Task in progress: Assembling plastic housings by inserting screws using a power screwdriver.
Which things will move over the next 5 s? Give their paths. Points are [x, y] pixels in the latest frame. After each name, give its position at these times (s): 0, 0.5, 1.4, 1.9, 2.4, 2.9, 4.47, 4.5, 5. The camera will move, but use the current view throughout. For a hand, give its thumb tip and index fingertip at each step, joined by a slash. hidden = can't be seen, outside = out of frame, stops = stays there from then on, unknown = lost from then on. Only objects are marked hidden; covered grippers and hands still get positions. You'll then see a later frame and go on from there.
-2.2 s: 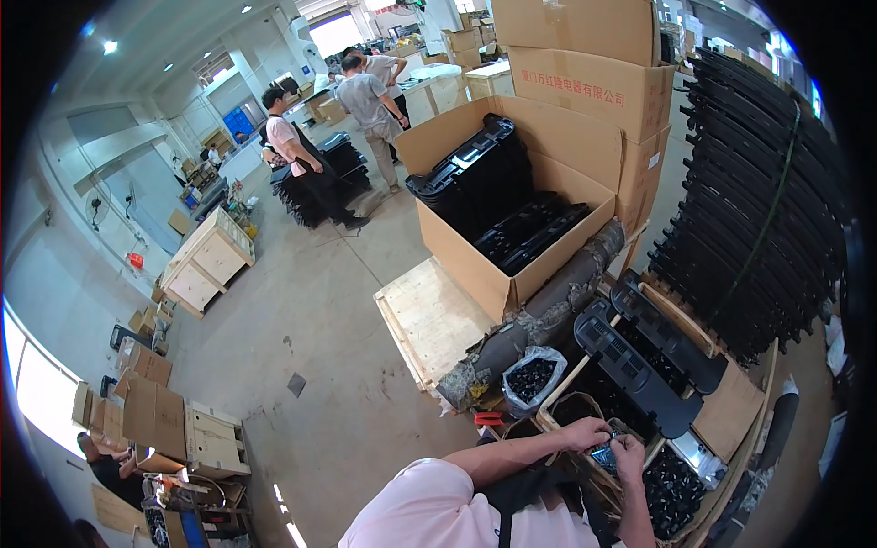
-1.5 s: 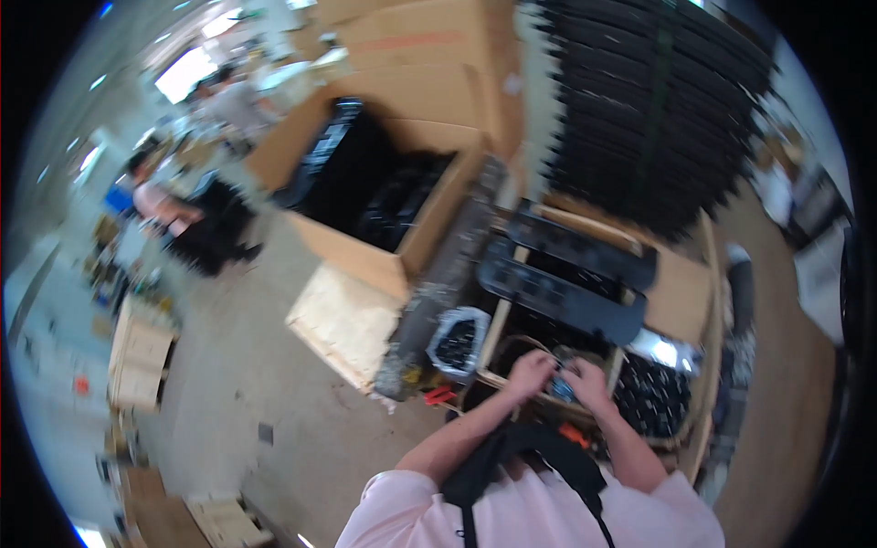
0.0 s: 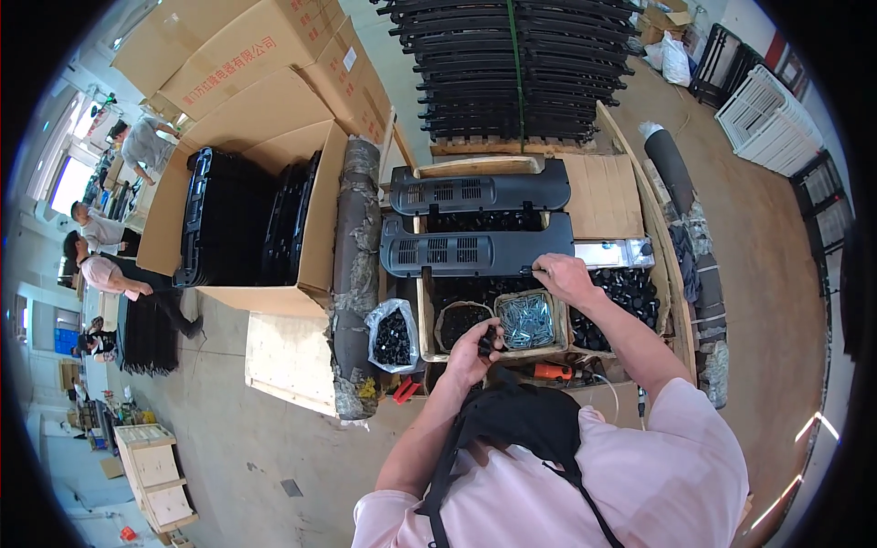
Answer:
small black plastic clip: hidden hidden [489, 303] [486, 310] [447, 285] [430, 273] hidden hidden hidden
left hand: [485, 323]/[497, 321] [485, 321]/[497, 320] [482, 307]/[488, 304] [486, 316]/[486, 308] [446, 294]/[442, 280] [426, 282]/[425, 267] [478, 323]/[473, 313] stops
right hand: [538, 274]/[541, 269] [541, 277]/[541, 273] [508, 292]/[502, 290] [495, 305]/[493, 303] [458, 285]/[461, 282] [443, 275]/[446, 272] [491, 308]/[486, 309] [491, 308]/[486, 310] [485, 317]/[482, 315]

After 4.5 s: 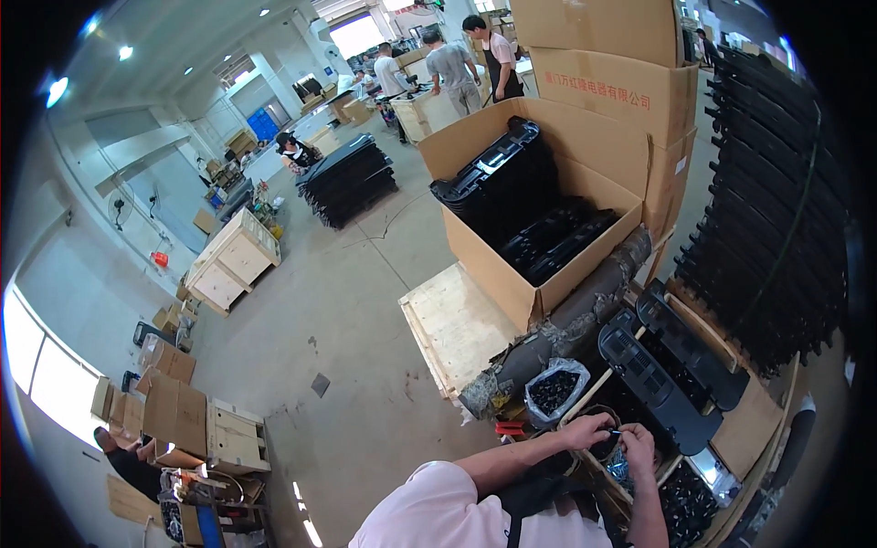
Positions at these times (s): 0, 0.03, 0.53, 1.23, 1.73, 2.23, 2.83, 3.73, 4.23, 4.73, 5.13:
small black plastic clip: [611, 430] [612, 429] [609, 433] [612, 439] [616, 437] [607, 438] [616, 423] [661, 335] [656, 332] [659, 333] hidden
left hand: [609, 435]/[612, 425] [608, 435]/[611, 425] [608, 439]/[611, 429] [607, 434]/[606, 428] [609, 440]/[609, 434] [600, 440]/[598, 437] [608, 419]/[607, 417] [604, 420]/[609, 419] [599, 424]/[607, 420] [595, 423]/[605, 420] [607, 411]/[614, 412]
right hand: [626, 433]/[621, 431] [625, 433]/[621, 431] [617, 435]/[616, 432] [619, 440]/[618, 440] [620, 447]/[618, 447] [608, 449]/[613, 440] [617, 433]/[624, 424] [659, 344]/[665, 333] [658, 342]/[658, 331] [661, 344]/[659, 332] [666, 349]/[664, 343]

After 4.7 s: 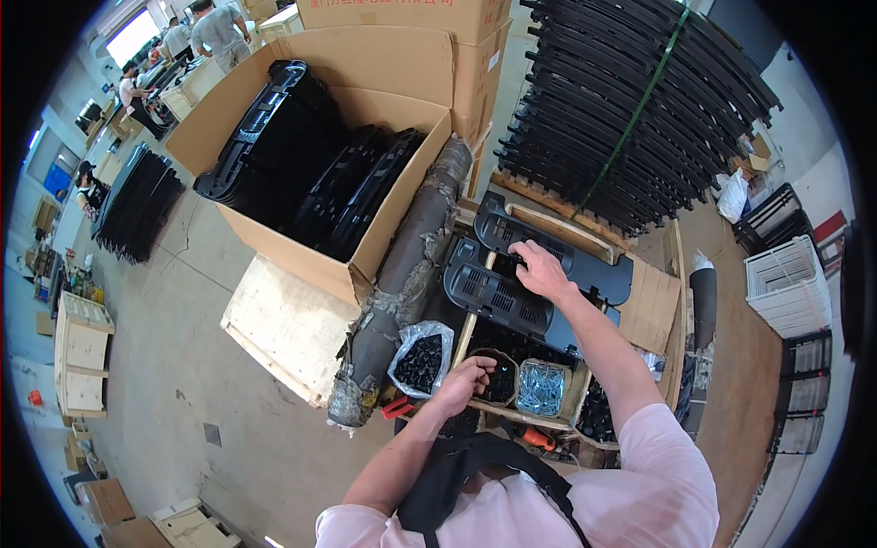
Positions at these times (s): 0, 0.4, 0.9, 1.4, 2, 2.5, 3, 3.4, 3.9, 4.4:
small black plastic clip: hidden hidden [530, 333] [563, 325] [590, 293] [597, 296] hidden hidden hidden hidden
left hand: [484, 372]/[492, 363] [492, 358]/[499, 352] [526, 339]/[529, 334] [560, 333]/[561, 323] [583, 299]/[589, 287] [582, 300]/[587, 280] [496, 379]/[505, 364] [497, 389]/[502, 365] [485, 388]/[489, 365] [483, 387]/[488, 371]
right hand: [523, 265]/[515, 253] [531, 270]/[525, 263] [541, 326]/[538, 318] [572, 329]/[573, 326] [595, 299]/[596, 296] [605, 313]/[606, 308] [544, 428]/[543, 426] [525, 449]/[523, 446] [526, 446]/[520, 446] [526, 420]/[522, 421]

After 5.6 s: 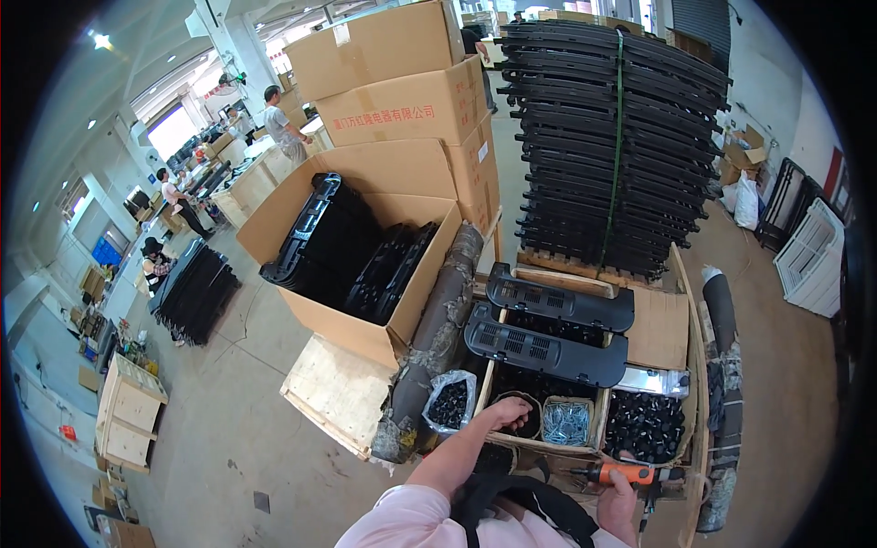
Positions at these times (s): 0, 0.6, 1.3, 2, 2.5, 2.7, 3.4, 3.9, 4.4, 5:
orange power screwdriver: [625, 474] [595, 417] [602, 418] [612, 407] [618, 399] [640, 389] [623, 375] [613, 366] [616, 374] [632, 369]
handful of black screws: [522, 416] [514, 406] [538, 421] [536, 419] [554, 423] [555, 420] hidden hidden hidden [561, 417]
left hand: [529, 409]/[532, 412] [516, 393]/[527, 394] [538, 400]/[550, 402] [535, 399]/[546, 400] [550, 399]/[565, 410] [561, 399]/[567, 410] [576, 380]/[571, 392] [577, 379]/[573, 390] [579, 391]/[575, 402] [564, 400]/[568, 405]
right hand: [618, 473]/[623, 457] [576, 423]/[589, 392] [586, 420]/[600, 394] unknown

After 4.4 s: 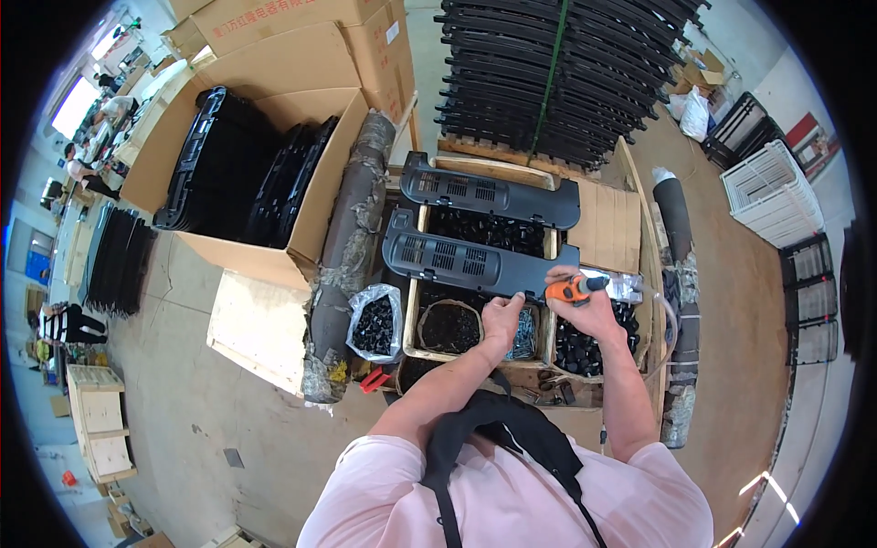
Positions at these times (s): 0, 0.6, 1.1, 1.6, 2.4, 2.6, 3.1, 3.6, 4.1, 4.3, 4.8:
orange power screwdriver: [570, 289] [593, 287] [578, 320] [573, 318] [566, 317] [566, 317] [576, 316] [580, 304] [571, 299] [558, 294] [551, 295]
left hand: [521, 295]/[518, 307] [505, 306]/[510, 311] [507, 311]/[513, 319] [504, 309]/[510, 314] [499, 303]/[508, 309] [499, 302]/[509, 307] [503, 302]/[519, 310] [496, 304]/[503, 304] [498, 295]/[508, 304] stops
right hand: [553, 306]/[552, 279] [570, 292]/[578, 263] [561, 324]/[570, 299] [557, 321]/[567, 297] [550, 320]/[562, 295] [550, 320]/[562, 295] [558, 318]/[571, 293] [560, 306]/[573, 281] [550, 303]/[560, 278] [540, 300]/[546, 280] [534, 307]/[534, 278]

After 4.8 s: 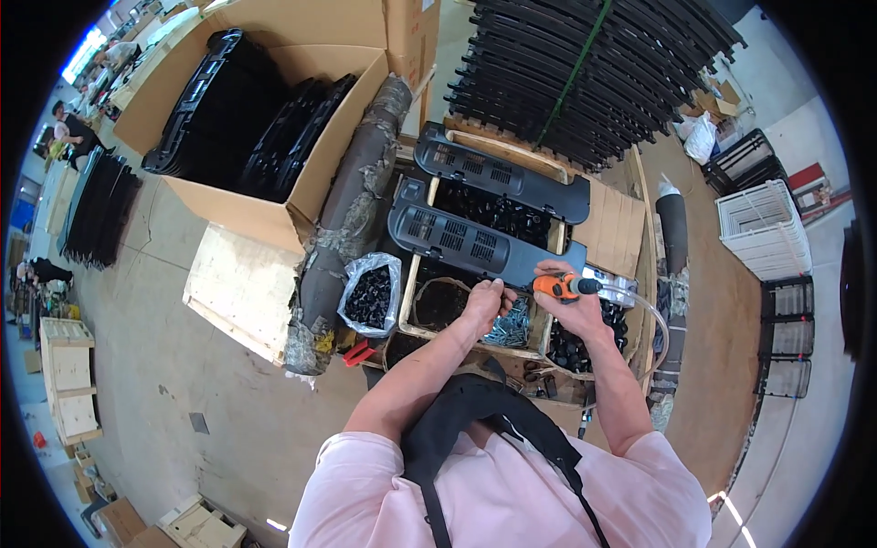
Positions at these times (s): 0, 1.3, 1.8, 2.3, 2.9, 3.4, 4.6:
orange power screwdriver: [559, 286] [528, 273] [527, 277] [510, 260] [489, 255] [481, 255] [515, 258]
black vented plastic housing: [486, 248] [480, 244] [480, 244] [480, 244] [468, 238] [462, 235] [461, 243]
handful of black screws: [502, 300] [464, 293] [468, 293] [456, 294] [452, 283] [452, 283] [457, 301]
left hand: [499, 279]/[510, 293] [453, 269]/[469, 271] [455, 269]/[471, 267] [443, 267]/[465, 273] [439, 248]/[457, 272] [440, 249]/[458, 273] [456, 277]/[465, 279]
right hand: [540, 296]/[544, 267] [507, 279]/[516, 250] [506, 282]/[517, 254] [486, 264]/[499, 235] [466, 262]/[476, 233] [461, 264]/[464, 241] [497, 264]/[507, 233]

